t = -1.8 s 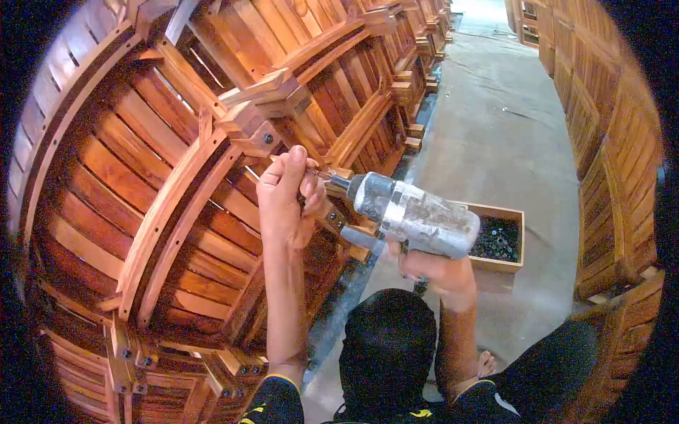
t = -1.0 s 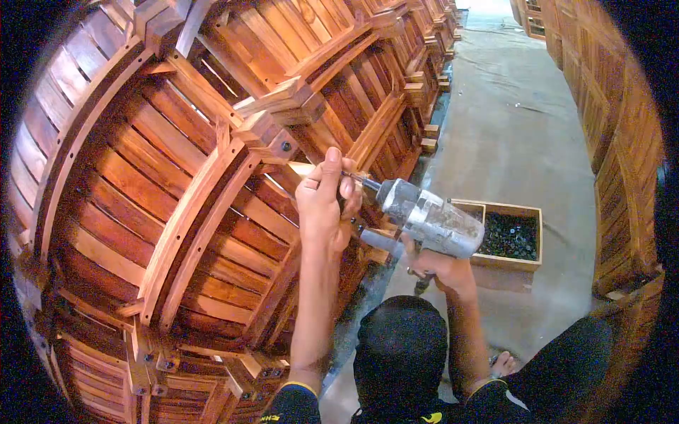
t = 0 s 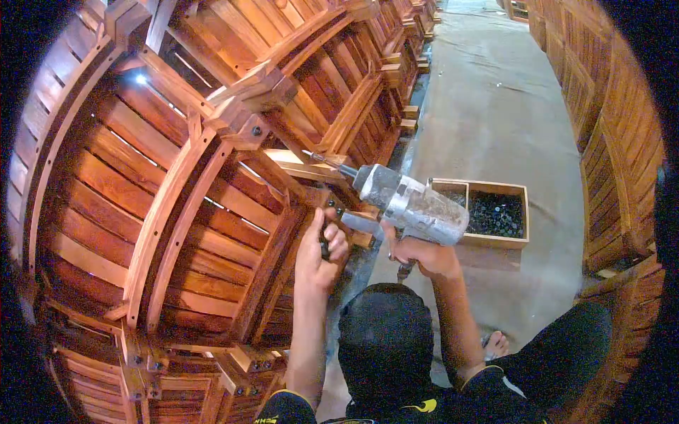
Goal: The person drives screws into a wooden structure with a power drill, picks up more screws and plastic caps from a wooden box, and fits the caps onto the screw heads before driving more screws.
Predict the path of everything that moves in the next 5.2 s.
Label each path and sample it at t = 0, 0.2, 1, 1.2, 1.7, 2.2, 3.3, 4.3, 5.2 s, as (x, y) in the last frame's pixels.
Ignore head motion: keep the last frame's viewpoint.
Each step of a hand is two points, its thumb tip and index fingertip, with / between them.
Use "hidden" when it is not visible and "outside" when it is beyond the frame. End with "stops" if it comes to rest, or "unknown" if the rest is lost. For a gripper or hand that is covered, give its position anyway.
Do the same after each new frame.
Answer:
silver pneumatic drill: (411, 204) (406, 207) (397, 213) (392, 215) (387, 217) (390, 215) (306, 144) (286, 107) (273, 105)
handful of black caps and screws: (325, 244) (315, 225) (302, 231) (278, 218) (287, 212) (298, 207) (260, 159) (283, 207) hidden
screw with black cap: (310, 154) (304, 158) (300, 163) (296, 167) (288, 172) (296, 173) (261, 123) (249, 112) (246, 112)
left hand: (316, 211)/(332, 213) (311, 199)/(325, 194) (292, 197)/(313, 199) (263, 184)/(283, 183) (269, 169)/(287, 167) (280, 167)/(298, 161) (230, 125)/(249, 109) (271, 167)/(282, 156) (364, 281)/(372, 278)
right hand: (391, 243)/(398, 245) (383, 243)/(393, 247) (390, 253)/(381, 235) (384, 251)/(375, 235) (379, 251)/(372, 230) (383, 249)/(380, 222) (320, 181)/(310, 154) (316, 151)/(301, 127) (307, 145)/(296, 128)

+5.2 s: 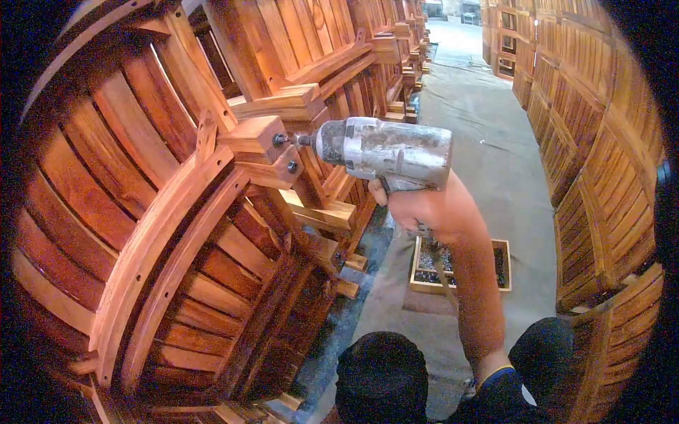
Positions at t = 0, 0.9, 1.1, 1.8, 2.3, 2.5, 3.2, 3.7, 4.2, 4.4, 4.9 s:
silver pneumatic drill: (384, 152) (379, 154) (378, 155) (474, 215) (446, 310) (443, 313) (456, 311) stops
handful of black caps and screws: hidden hidden hidden hidden (385, 299) (399, 296) (412, 288) (417, 286) (416, 287) (410, 289) (413, 291)
left hand: (366, 336)/(372, 332) (362, 340)/(368, 337) (361, 339)/(368, 337) (354, 344)/(362, 340) (379, 287)/(388, 280) (394, 280)/(400, 275) (405, 273)/(410, 270) (411, 271)/(417, 269) (410, 273)/(416, 269) stops
right hand: (394, 206)/(379, 182) (386, 207)/(372, 178) (383, 203)/(370, 170) (450, 255)/(450, 236) (448, 326)/(443, 318) (446, 325)/(441, 317) (427, 290)/(431, 278) (427, 289)/(431, 283) (428, 288)/(431, 285) (423, 292)/(425, 286) (423, 292)/(428, 286)

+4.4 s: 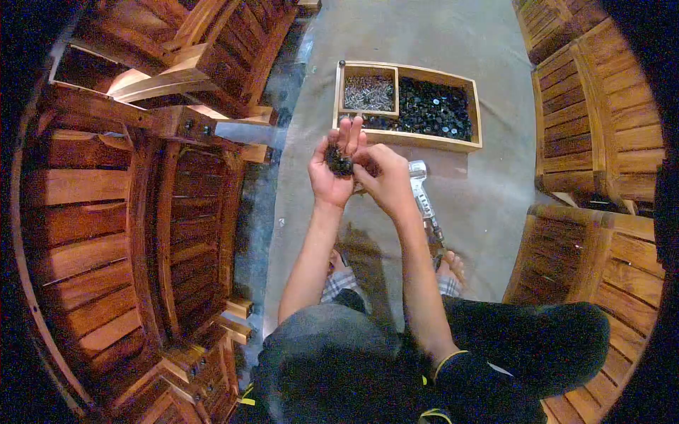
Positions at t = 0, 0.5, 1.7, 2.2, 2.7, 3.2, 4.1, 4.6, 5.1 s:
handful of black caps and screws: (338, 162) (342, 165) (346, 169) (349, 169) (347, 164) (339, 161) (337, 141) (343, 141) (346, 142)
left hand: (325, 138)/(333, 131) (330, 141)/(336, 132) (336, 145)/(341, 137) (342, 147)/(353, 136) (342, 142)/(353, 130) (333, 140)/(345, 125) (332, 121)/(345, 107) (337, 121)/(348, 113) (339, 122)/(355, 113)
right hand: (359, 165)/(362, 156) (360, 164)/(366, 154) (377, 153)/(367, 158) (372, 142)/(371, 141) (376, 94)/(371, 85) (370, 102)/(372, 92) (354, 100)/(356, 100) (363, 121)/(351, 116) (388, 89)/(386, 81)

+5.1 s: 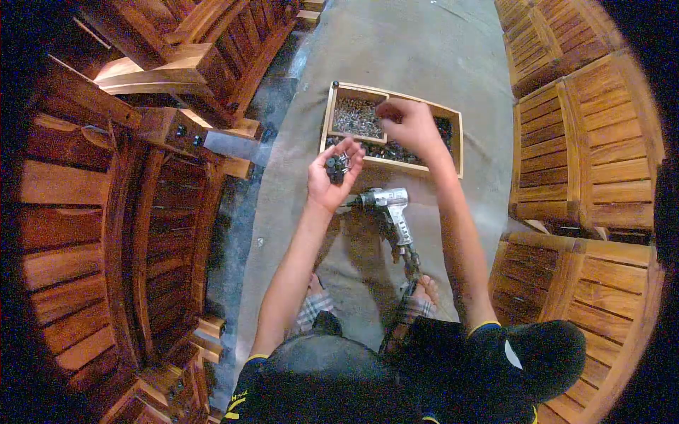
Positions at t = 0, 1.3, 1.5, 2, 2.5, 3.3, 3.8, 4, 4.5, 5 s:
silver pneumatic drill: (393, 204) (393, 204) (393, 204) (393, 204) (393, 204) (393, 204) (393, 204) (393, 204) (381, 197) (316, 212)
handful of black caps and screws: (336, 167) (360, 186) (360, 184) (360, 184) (364, 187) (361, 190) (347, 194) (337, 205) (318, 233) (278, 252)
left hand: (331, 146)/(348, 138) (356, 161)/(377, 167) (357, 161)/(375, 165) (361, 159)/(373, 164) (368, 162)/(377, 170) (360, 167)/(377, 174) (350, 176)/(362, 176) (340, 188)/(351, 183) (322, 219)/(335, 210) (277, 234)/(284, 225)
right hand: (385, 119)/(384, 110) (413, 138)/(412, 135) (392, 152)/(390, 148) (371, 183)/(364, 166) (408, 151)/(415, 143) (414, 150)/(417, 144) (410, 166)/(418, 172) (405, 222)/(412, 226) (388, 220)/(400, 215) (335, 221)/(342, 209)

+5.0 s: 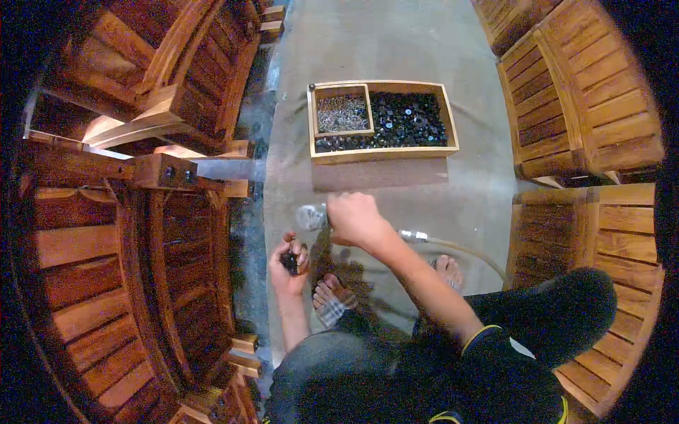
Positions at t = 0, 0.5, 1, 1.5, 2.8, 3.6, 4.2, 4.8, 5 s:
silver pneumatic drill: (314, 216) (322, 217) (321, 216) (322, 212) (339, 201) (324, 212) (326, 204) stops
handful of black caps and screws: (290, 261) (309, 250) (310, 251) (309, 248) hidden (350, 267) (342, 254) (330, 248) (327, 248)
left hand: (285, 244)/(291, 234) (307, 239)/(309, 229) (307, 236)/(312, 224) (308, 233)/(313, 224) (409, 264)/(407, 259) (355, 257)/(364, 259) (341, 242)/(345, 237) (324, 231)/(333, 233) (325, 231)/(333, 231)
right hand: (336, 220)/(340, 207) (344, 233)/(349, 223) (340, 237)/(347, 221) (348, 228)/(351, 220) (354, 218)/(358, 209) (342, 222)/(344, 214) stops

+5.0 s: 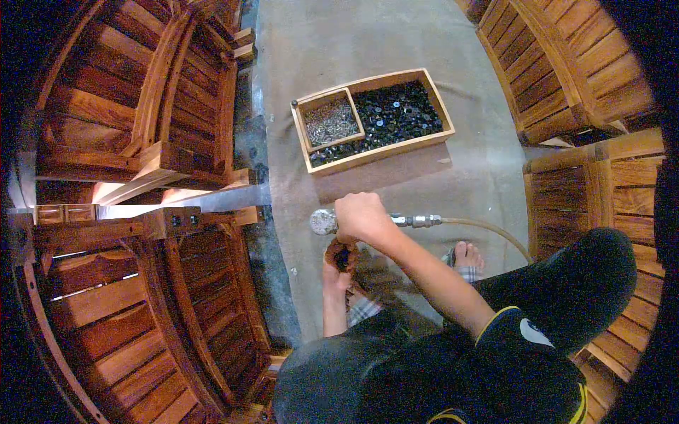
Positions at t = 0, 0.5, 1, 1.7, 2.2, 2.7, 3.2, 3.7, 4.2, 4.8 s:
silver pneumatic drill: (325, 222) (324, 222) (324, 222) (325, 220) (328, 224) (325, 219) (292, 196) (310, 106) hidden hidden
handful of black caps and screws: (342, 258) (341, 258) (340, 257) (330, 257) (328, 254) (323, 265) (298, 271) (180, 221) hidden hidden
left hand: (336, 241)/(344, 240) (335, 241)/(340, 236) (329, 240)/(342, 237) (324, 241)/(330, 237) (324, 236)/(327, 237) (315, 247)/(322, 244) (286, 243)/(296, 242) (185, 178)/(187, 194) unknown
right hand: (347, 227)/(350, 220) (345, 224)/(349, 218) (346, 225)/(349, 219) (347, 223)/(350, 217) (355, 233)/(353, 221) (350, 232)/(345, 224) (310, 219)/(304, 206) (283, 160)/(280, 147) unknown

